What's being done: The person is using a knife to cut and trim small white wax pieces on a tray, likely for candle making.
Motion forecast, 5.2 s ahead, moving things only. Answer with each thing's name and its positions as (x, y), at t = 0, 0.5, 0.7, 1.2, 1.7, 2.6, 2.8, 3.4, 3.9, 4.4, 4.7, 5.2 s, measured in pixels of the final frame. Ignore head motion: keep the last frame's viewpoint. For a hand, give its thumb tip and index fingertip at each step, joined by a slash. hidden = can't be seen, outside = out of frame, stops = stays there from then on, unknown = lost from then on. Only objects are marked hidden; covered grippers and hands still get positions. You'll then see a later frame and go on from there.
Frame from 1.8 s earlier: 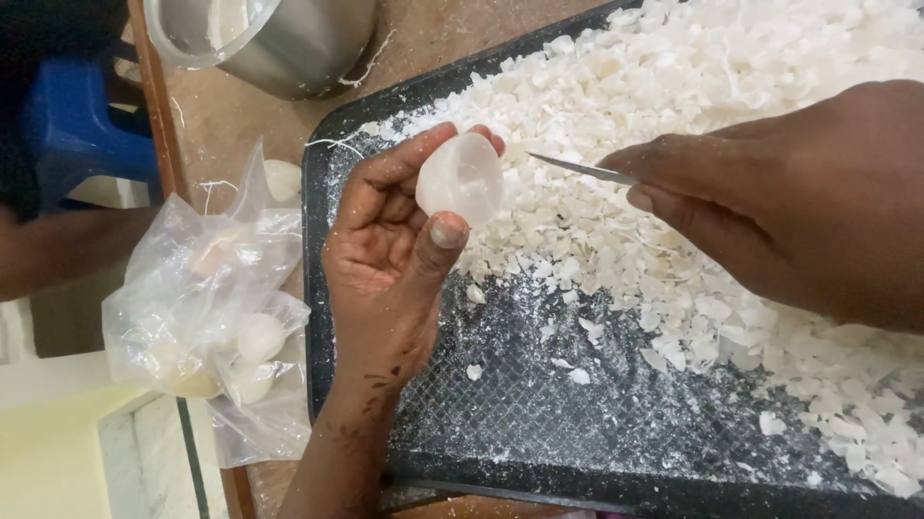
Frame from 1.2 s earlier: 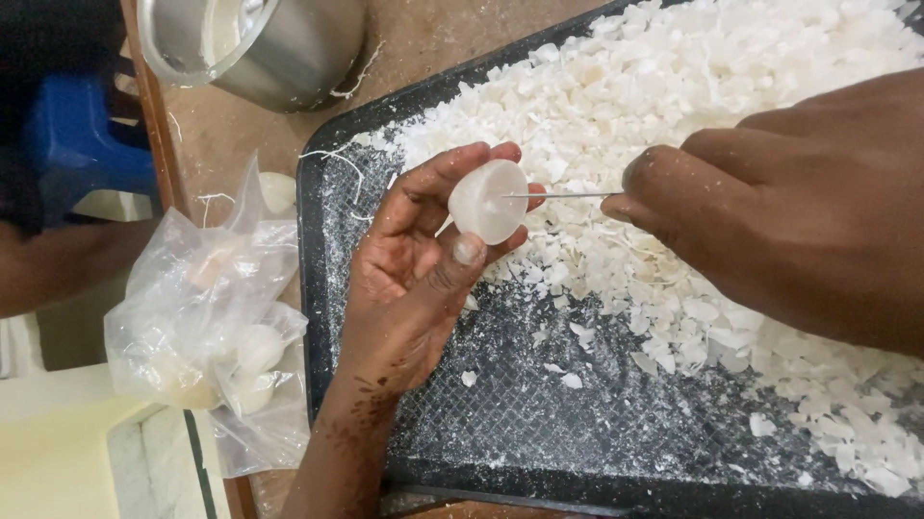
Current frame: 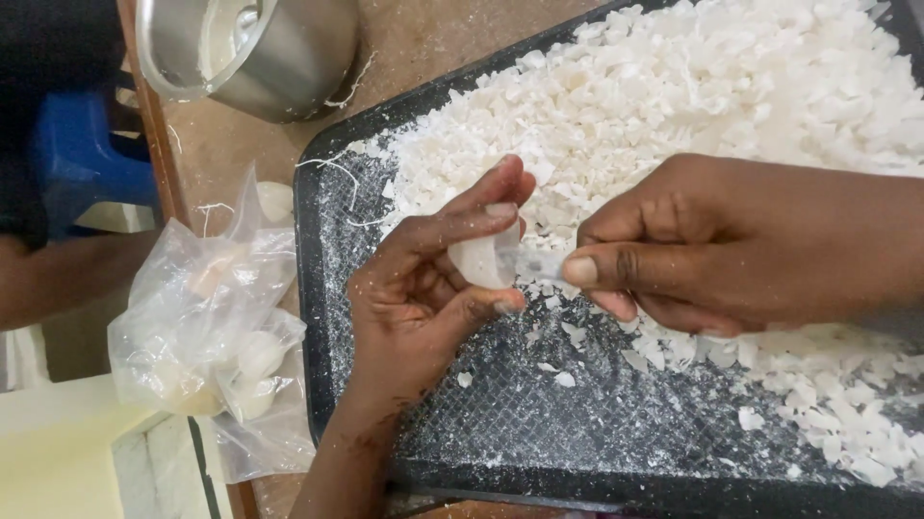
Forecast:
white cone-shaped wax piece: (485, 257) (464, 269) (430, 299) (312, 269) (330, 278) (346, 267) (343, 266) (307, 248) (337, 271) (305, 283) (318, 239) (330, 283)
knife with blue and black handle: (552, 264) (536, 252) (506, 268) (518, 227) (526, 267) (523, 264) (525, 254) (531, 241) (525, 261) (525, 294) (562, 219) (531, 271)
left hand: (525, 299)/(500, 233) (434, 216)/(474, 172) (429, 225)/(443, 196) (289, 226)/(274, 188) (319, 237)/(316, 219) (292, 197)/(324, 166) (298, 196)/(313, 170) (232, 197)/(297, 136) (286, 202)/(324, 168) (235, 221)/(245, 159) (205, 214)/(288, 142) (238, 220)/(310, 171)
right hand: (585, 281)/(638, 313) (620, 292)/(568, 223) (621, 302)/(544, 257) (613, 256)/(570, 193) (614, 304)/(546, 257) (645, 323)/(551, 304) (633, 337)/(533, 300) (586, 241)/(562, 234) (641, 296)/(635, 294) (574, 269)/(555, 276) (617, 242)/(591, 210) (655, 306)/(588, 280)

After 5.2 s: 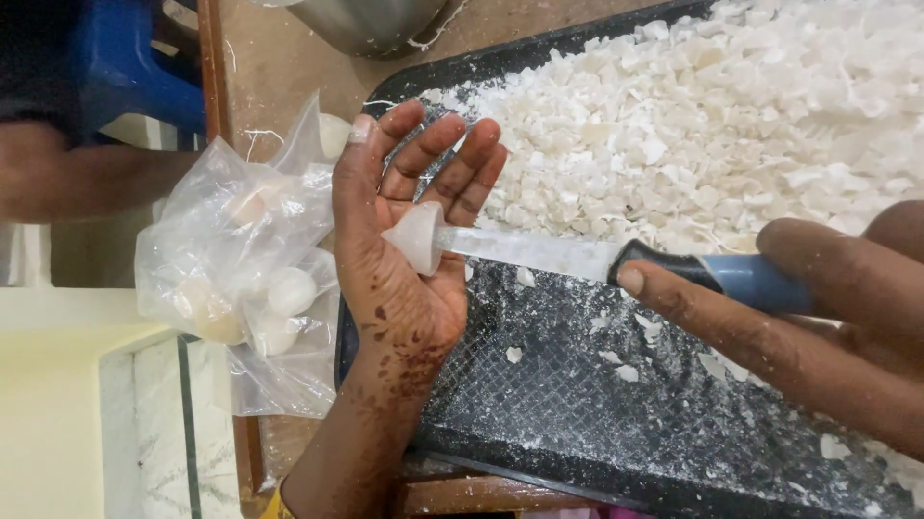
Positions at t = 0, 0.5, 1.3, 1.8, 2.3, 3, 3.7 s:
white cone-shaped wax piece: (417, 238) (422, 258) (435, 240) (422, 252) (449, 224) (496, 275) (453, 280)
knife with blue and black handle: (614, 262) (627, 300) (603, 265) (632, 339) (633, 251) (682, 245) (692, 239)
left hand: (343, 150)/(414, 113) (384, 179)/(420, 98) (397, 139)/(438, 114) (365, 166)/(402, 76) (424, 132)/(460, 104) (548, 206)/(590, 172) (532, 205)/(571, 155)
right hand: (746, 321)/(685, 282) (688, 340)/(653, 287) (723, 341)/(623, 291) (657, 315)/(650, 323) (697, 322)/(624, 231) (788, 278)/(678, 243) (752, 285)/(684, 221)

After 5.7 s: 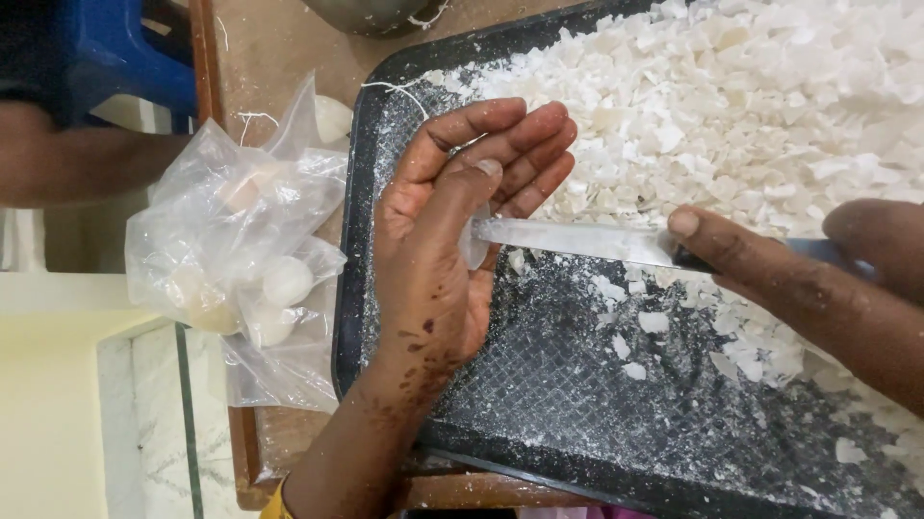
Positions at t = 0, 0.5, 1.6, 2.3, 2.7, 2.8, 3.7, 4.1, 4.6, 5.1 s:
white cone-shaped wax piece: (475, 238) (463, 260) (453, 253) (435, 247) (460, 203) (461, 209) (476, 120) (483, 167) (485, 224) (494, 257)
knife with blue and black handle: (664, 248) (651, 288) (655, 274) (634, 309) (641, 226) (633, 229) (673, 220) (692, 208) (715, 243) (733, 247)
left hand: (484, 159)/(512, 109) (470, 201)/(488, 143) (461, 184)/(446, 100) (424, 198)/(432, 149) (437, 144)/(451, 99) (452, 145)/(477, 103) (430, 127)/(482, 56) (471, 140)/(509, 98) (457, 143)/(523, 211) (502, 178)/(531, 237)
right hand: (869, 325)/(835, 275) (714, 316)/(688, 288) (725, 379)/(651, 279) (685, 320)/(677, 336) (733, 291)/(658, 240) (759, 307)/(653, 262) (691, 252)/(686, 236) (745, 278)/(697, 194) (760, 289)/(703, 212) (796, 291)/(722, 215)

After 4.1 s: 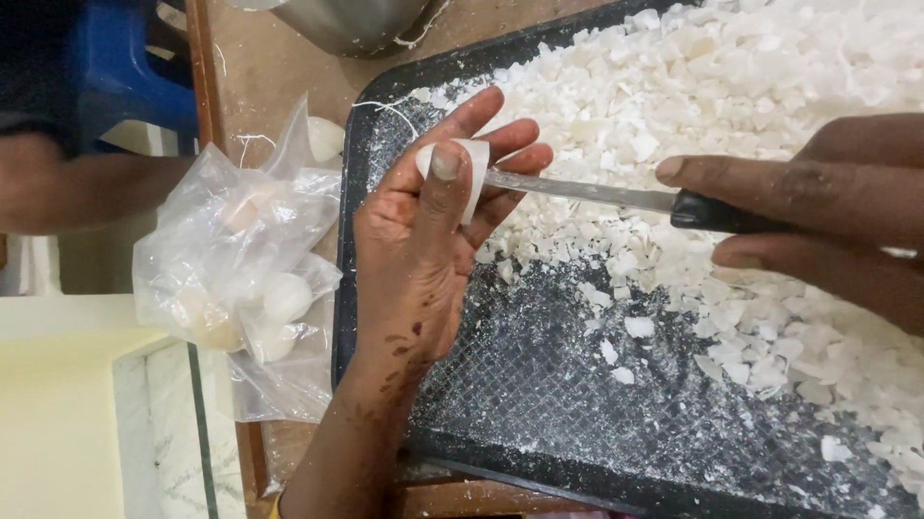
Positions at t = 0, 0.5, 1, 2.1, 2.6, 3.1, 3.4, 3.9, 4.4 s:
white cone-shaped wax piece: (465, 173) (469, 227) (481, 259) (437, 191) (464, 183) (485, 206) (473, 222) (468, 182) (447, 185)
knife with blue and black handle: (674, 206) (703, 239) (720, 243) (759, 181) (727, 197) (683, 217) (678, 261) (664, 211) (666, 215)
left hand: (448, 148)/(489, 106) (437, 151)/(506, 214) (485, 183)/(517, 239) (384, 121)/(470, 185) (409, 129)/(498, 161) (469, 148)/(479, 100) (458, 175)/(450, 135) (406, 153)/(402, 85) (417, 141)/(410, 113)
right hand: (729, 273)/(677, 193) (749, 284)/(691, 210) (783, 285)/(708, 212) (793, 213)/(742, 151) unknown

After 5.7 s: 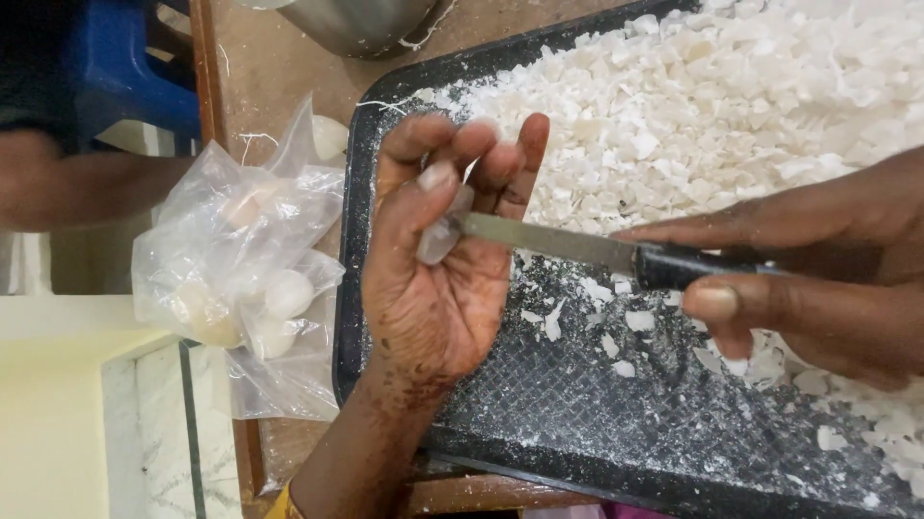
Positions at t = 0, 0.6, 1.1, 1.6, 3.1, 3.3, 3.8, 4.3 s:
white cone-shaped wax piece: (440, 231) (436, 234) (422, 259) (409, 272) (365, 236) (390, 231) (437, 191) (424, 207)
knife with blue and black handle: (638, 262) (618, 235) (621, 271) (608, 289) (610, 291) (623, 288) (617, 225) (635, 260)
left hand: (445, 183)/(439, 133) (410, 164)/(426, 126) (372, 170)/(444, 142) (361, 159)/(421, 154) (414, 197)/(439, 165) (446, 211)/(453, 185) (476, 177)/(437, 122) (470, 182)/(466, 167)
right hand: (701, 283)/(678, 255) (701, 272)/(688, 213) (686, 309)/(654, 251) (674, 301)/(666, 320) (699, 343)/(656, 286) (702, 294)/(678, 306) (669, 283)/(642, 213) (690, 324)/(657, 239)

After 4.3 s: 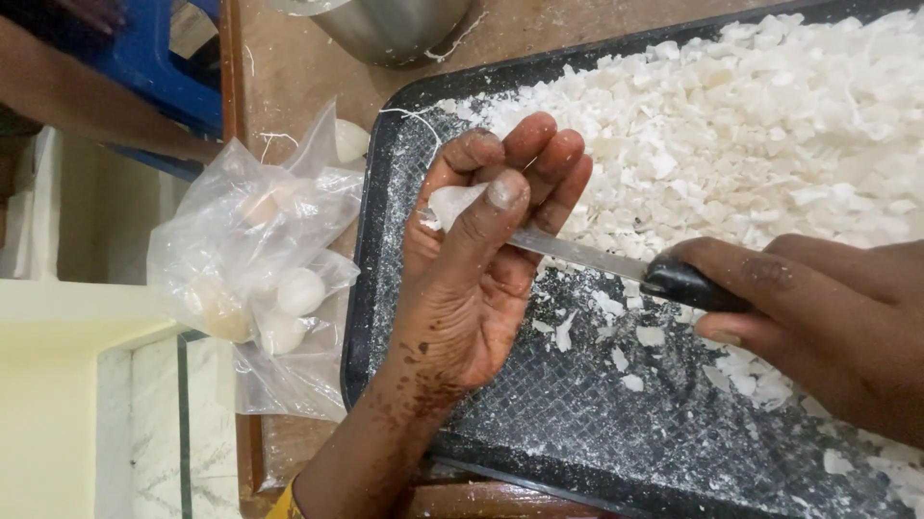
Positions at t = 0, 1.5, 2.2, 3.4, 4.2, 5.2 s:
white cone-shaped wax piece: (456, 206) (447, 190) (484, 196) (497, 210) (507, 188) (494, 216)
knife with blue and black handle: (645, 274) (654, 221) (686, 200) (721, 209) (727, 187) (711, 282)
left hand: (504, 184)/(499, 170) (485, 158)/(491, 108) (549, 158)/(542, 143) (580, 230)/(578, 162) (550, 201)/(531, 59) (575, 220)/(563, 167)
right hand: (697, 339)/(668, 254) (730, 295)/(692, 195) (741, 255)/(712, 169) (747, 239)/(753, 186) (756, 214)/(760, 180) (732, 261)/(729, 337)

